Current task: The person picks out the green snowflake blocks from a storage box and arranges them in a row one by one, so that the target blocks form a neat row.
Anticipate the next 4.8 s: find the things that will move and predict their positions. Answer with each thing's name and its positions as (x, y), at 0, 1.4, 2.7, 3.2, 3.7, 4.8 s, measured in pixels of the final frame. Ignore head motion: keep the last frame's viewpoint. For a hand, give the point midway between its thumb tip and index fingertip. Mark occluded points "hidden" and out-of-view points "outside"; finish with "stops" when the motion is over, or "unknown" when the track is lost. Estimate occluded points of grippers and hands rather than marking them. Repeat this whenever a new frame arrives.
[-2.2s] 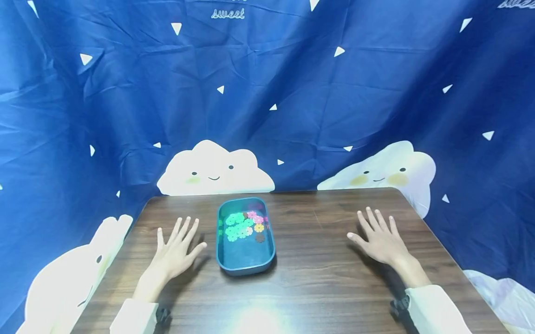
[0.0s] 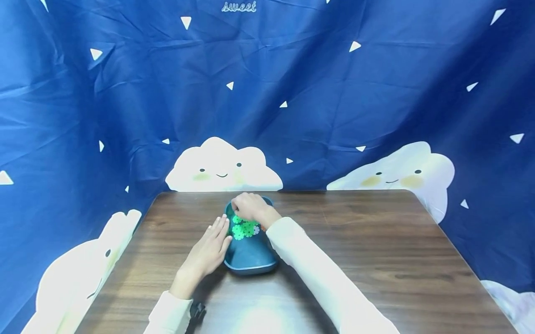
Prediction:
green snowflake block: hidden hidden (263, 201) (291, 196) (312, 198) (313, 213)
right hand: (242, 210) (249, 215) (268, 203) (298, 196) (316, 199) (317, 212)

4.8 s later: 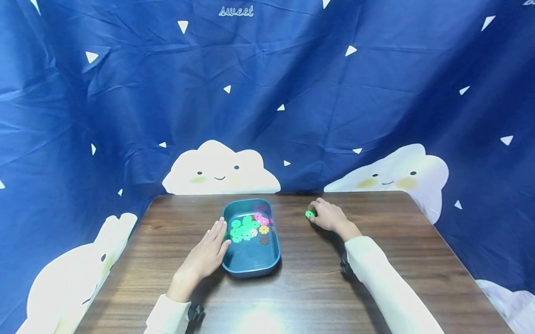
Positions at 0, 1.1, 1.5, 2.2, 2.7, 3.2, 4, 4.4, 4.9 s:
right hand: (315, 214) (293, 210) (264, 208) (239, 217) (241, 231) stops

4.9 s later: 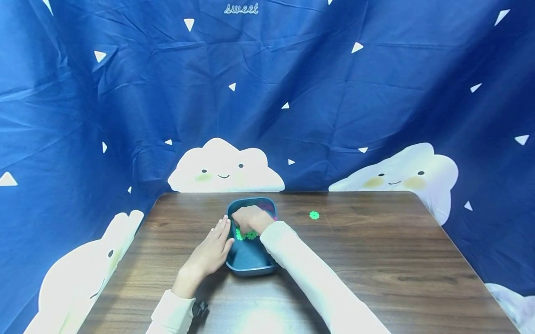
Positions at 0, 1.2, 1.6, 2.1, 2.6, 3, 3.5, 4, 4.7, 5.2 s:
green snowflake block: hidden (278, 203) (300, 200) (320, 204) (331, 210) (329, 215) (328, 215) hidden hidden (327, 215)
right hand: (246, 229) (283, 204) (306, 201) (327, 204) (336, 210) (334, 215) (334, 214) unknown

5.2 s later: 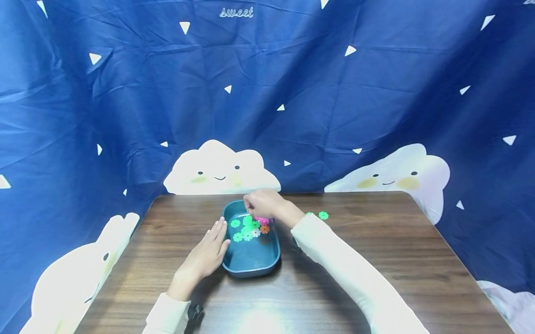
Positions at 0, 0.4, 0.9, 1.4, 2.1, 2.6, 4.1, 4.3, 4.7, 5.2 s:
green snowflake block: hidden hidden hidden hidden (248, 223) (249, 215) (297, 201) (307, 200) (326, 202) (337, 208)
right hand: (256, 210) (248, 212) (247, 216) (254, 220) (253, 220) (256, 214) (302, 202) (312, 201) (330, 203) (343, 208)

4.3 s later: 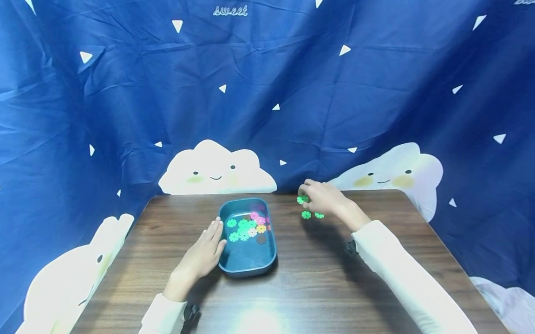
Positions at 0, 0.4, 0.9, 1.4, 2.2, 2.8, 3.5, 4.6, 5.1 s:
green snowflake block: (303, 199) (321, 201) (333, 206) (333, 213) stops
right hand: (307, 200) (326, 202) (338, 206) (339, 212) (338, 214) (312, 203) (268, 200) (232, 217) (235, 223)

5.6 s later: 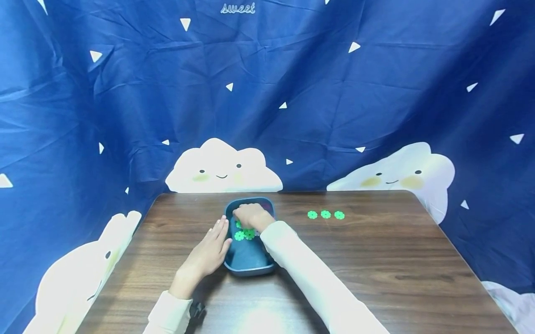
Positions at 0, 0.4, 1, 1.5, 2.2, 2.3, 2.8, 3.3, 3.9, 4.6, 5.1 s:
green snowflake block: (240, 225) (241, 225) (240, 221) (239, 218) (253, 208) (257, 207) (283, 201) (317, 199) (350, 203) (355, 215) (354, 216)
right hand: (244, 220) (245, 221) (243, 221) (243, 218) (258, 211) (261, 210) (287, 203) (322, 201) (353, 203) (360, 215) (358, 215)

